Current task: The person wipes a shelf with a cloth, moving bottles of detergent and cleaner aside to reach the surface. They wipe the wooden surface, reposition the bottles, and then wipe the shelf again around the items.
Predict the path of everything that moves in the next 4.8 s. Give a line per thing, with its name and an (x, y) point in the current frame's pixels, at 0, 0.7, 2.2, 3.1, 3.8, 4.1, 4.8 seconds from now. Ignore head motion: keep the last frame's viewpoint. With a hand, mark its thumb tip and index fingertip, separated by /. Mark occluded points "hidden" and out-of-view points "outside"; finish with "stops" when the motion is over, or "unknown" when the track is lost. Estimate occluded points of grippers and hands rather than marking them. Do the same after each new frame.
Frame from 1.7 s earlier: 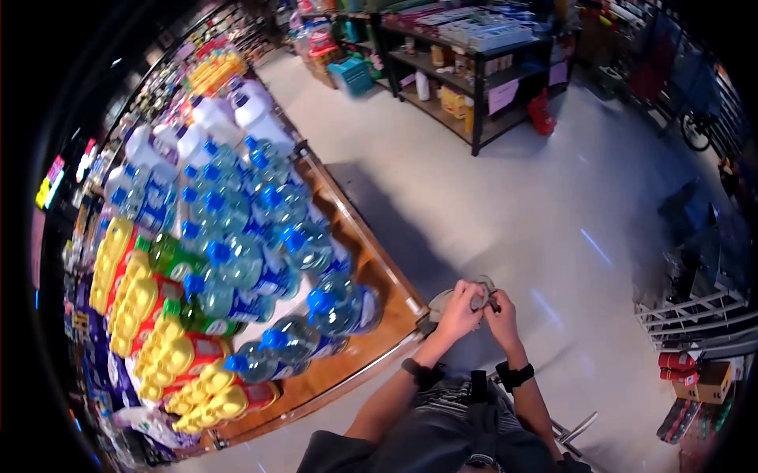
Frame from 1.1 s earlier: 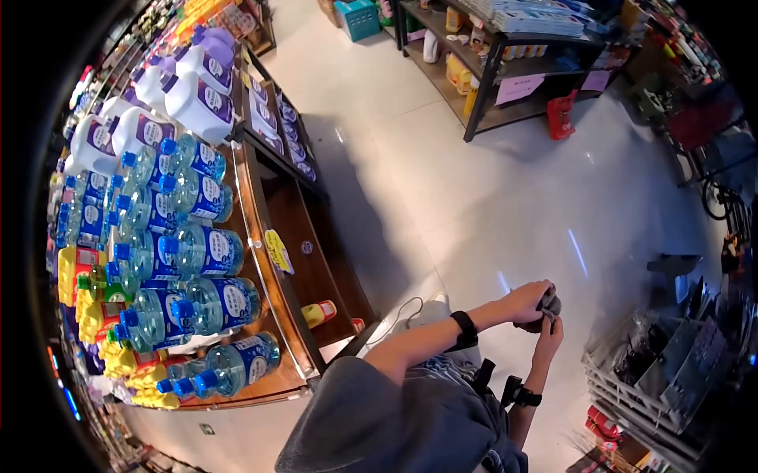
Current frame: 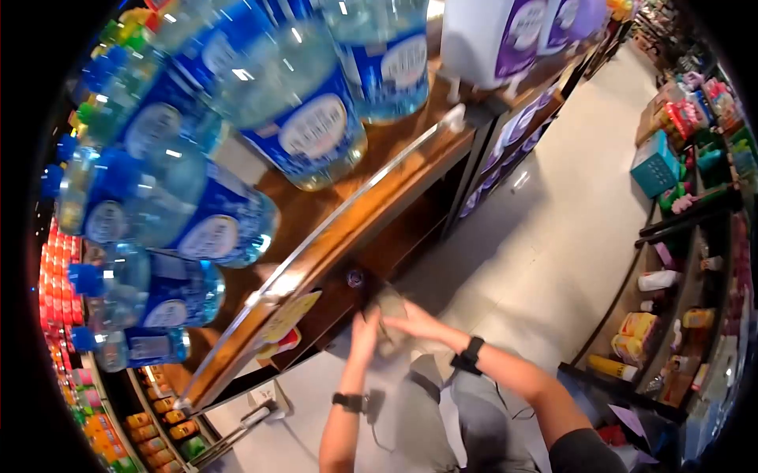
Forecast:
gray cloth: (388, 317) (381, 248) (383, 233) (384, 230) (386, 222) (388, 206) (318, 293)
left hand: (378, 311)/(370, 304) (391, 269)/(372, 254) (355, 407)/(337, 405) (379, 269)/(366, 253) (402, 243)/(384, 232) (415, 222)/(394, 214) (345, 302)/(326, 298)
right hand: (385, 320)/(379, 304) (394, 245)/(381, 237) (394, 214)/(385, 204) (398, 215)/(388, 204) (401, 224)/(395, 209) (392, 215)/(394, 195) (326, 297)/(315, 282)

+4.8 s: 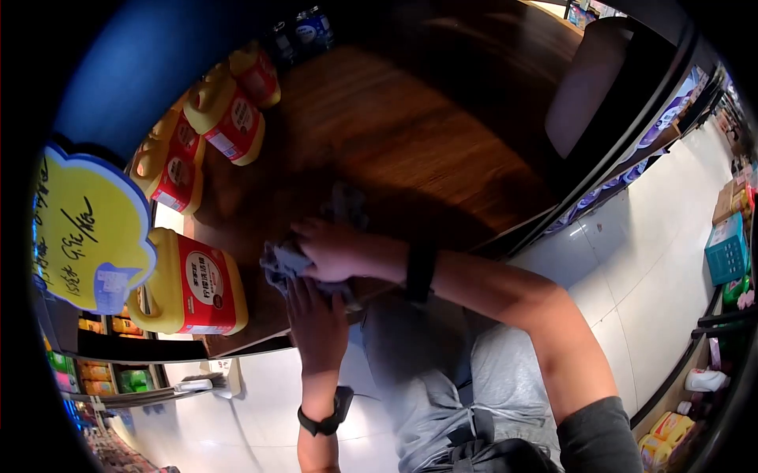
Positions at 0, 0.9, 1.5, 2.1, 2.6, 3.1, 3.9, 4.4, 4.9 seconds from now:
gray cloth: (296, 263) (287, 205) (288, 218) (290, 231) (284, 238) (418, 202) (432, 181) (432, 147) (433, 156)
left hand: (337, 297)/(307, 277) (313, 245)/(298, 226) (337, 229)/(312, 206) (324, 237)/(303, 225) (338, 257)/(310, 242) (452, 250)/(423, 219) (437, 215)/(421, 172) (436, 164)/(420, 130) (455, 194)/(431, 159)
right hand: (308, 274)/(300, 244) (293, 197)/(283, 185) (333, 182)/(334, 176) (358, 212)/(352, 197) (302, 235)/(292, 219) (479, 156)/(466, 114) (439, 155)/(441, 119) (432, 105)/(435, 89) (437, 126)/(441, 108)

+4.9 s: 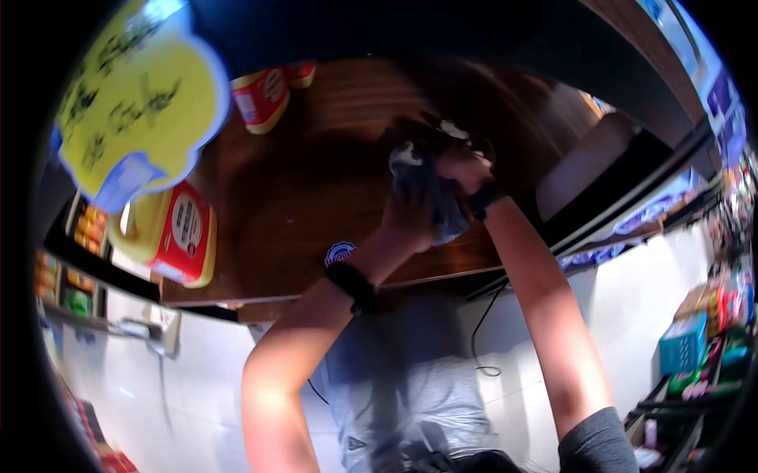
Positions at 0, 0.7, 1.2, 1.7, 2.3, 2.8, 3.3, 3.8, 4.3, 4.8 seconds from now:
gray cloth: (429, 187) (449, 178) (326, 206) (384, 173) (462, 220) (436, 226) (435, 220) (447, 182) (386, 193) (395, 192)
left hand: (439, 226)/(427, 189) (437, 196)/(435, 163) (300, 229)/(296, 202) (385, 207)/(391, 188) (462, 282)/(469, 250) (430, 270)/(430, 246) (423, 252)/(411, 217) (438, 222)/(427, 191) (386, 236)/(370, 205) (379, 244)/(364, 214)
right hand: (441, 161)/(450, 147) (438, 108)/(443, 97) (287, 162)/(280, 142) (388, 122)/(386, 109) (480, 180)/(481, 180) (480, 181)/(479, 184) (457, 124)/(459, 103) (444, 101)/(449, 84) (305, 164)/(299, 143) (388, 125)/(388, 110)

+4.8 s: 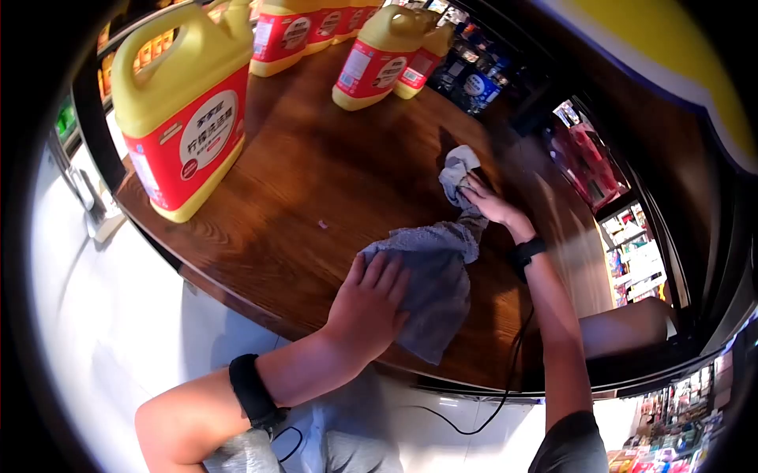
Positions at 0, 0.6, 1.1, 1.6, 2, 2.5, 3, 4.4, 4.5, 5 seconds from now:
gray cloth: (436, 263) (442, 236) (410, 221) (420, 229) (316, 247) (312, 292) (446, 248) (323, 305) (352, 314) (394, 367)
left hand: (406, 313)/(406, 271) (411, 297)/(410, 256) (380, 314)/(370, 268) (385, 291)/(362, 240) (278, 268)/(262, 232) (284, 318)/(280, 293) (440, 300)/(438, 262) (298, 337)/(294, 294) (335, 344)/(330, 300) (329, 380)/(337, 350)
right hand: (461, 192)/(465, 176) (474, 161)/(471, 166) (387, 133)/(389, 128) (436, 156)/(438, 145) (273, 170)/(273, 149) (288, 246)/(280, 205) (494, 207)/(500, 201) (332, 275)/(304, 229) (349, 282)/(323, 236) (461, 356)/(464, 336)

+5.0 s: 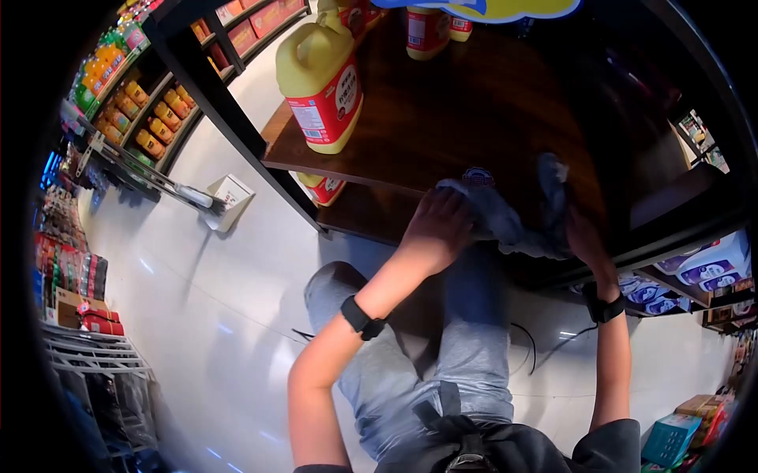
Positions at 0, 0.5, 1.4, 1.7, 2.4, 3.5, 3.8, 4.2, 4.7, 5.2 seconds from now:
gray cloth: (512, 225) (352, 184) (386, 155) (386, 148) (388, 148) (367, 152) (365, 154) (362, 150) (319, 154) (295, 142)
yellow detergent jug with red label: (320, 90) (320, 90) (307, 61) (312, 47) stops
left hand: (466, 231)/(468, 208) (308, 175)/(287, 164) (326, 86)/(285, 77) (330, 71)/(291, 62) (329, 61)/(296, 56) (349, 454)/(340, 438) outside (322, 252)/(311, 218) (341, 197)/(309, 163) (337, 175)/(311, 148)
right hand: (561, 218)/(560, 203) (374, 192)/(395, 154) (377, 189)/(392, 151) (375, 188)/(393, 150) (373, 191)/(393, 154) (361, 188)/(372, 149) (362, 187)/(371, 149) (357, 184)/(369, 146) (304, 137)/(318, 123) (322, 138)/(319, 122)

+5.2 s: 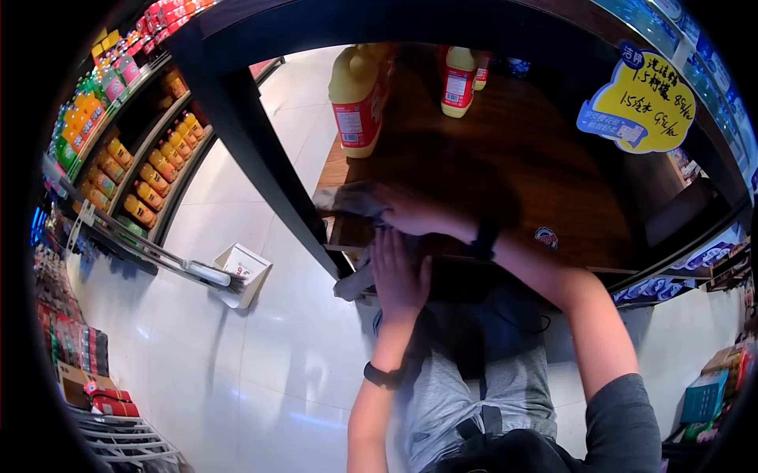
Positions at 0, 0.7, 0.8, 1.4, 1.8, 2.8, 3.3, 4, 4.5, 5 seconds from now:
gray cloth: (361, 219) (417, 186) (411, 182) (409, 172) (428, 197) (421, 164) (420, 199) (430, 173) (430, 163) (436, 178)
left hand: (425, 255)/(394, 228) (429, 208)/(408, 184) (438, 216)/(418, 190) (430, 194)/(409, 173) (439, 237)/(423, 211) (434, 199)/(411, 176) (436, 240)/(414, 214) (443, 219)/(421, 194) (445, 201)/(424, 181) (451, 234)/(437, 209)
right hand: (386, 211)/(375, 192) (396, 136)/(392, 126) (399, 129)/(391, 123) (396, 120)/(395, 112) (433, 177)/(434, 155) (402, 111)/(402, 103) (414, 188)/(402, 176) (408, 117)/(409, 114) (408, 92)/(408, 95) (400, 120)/(407, 116)

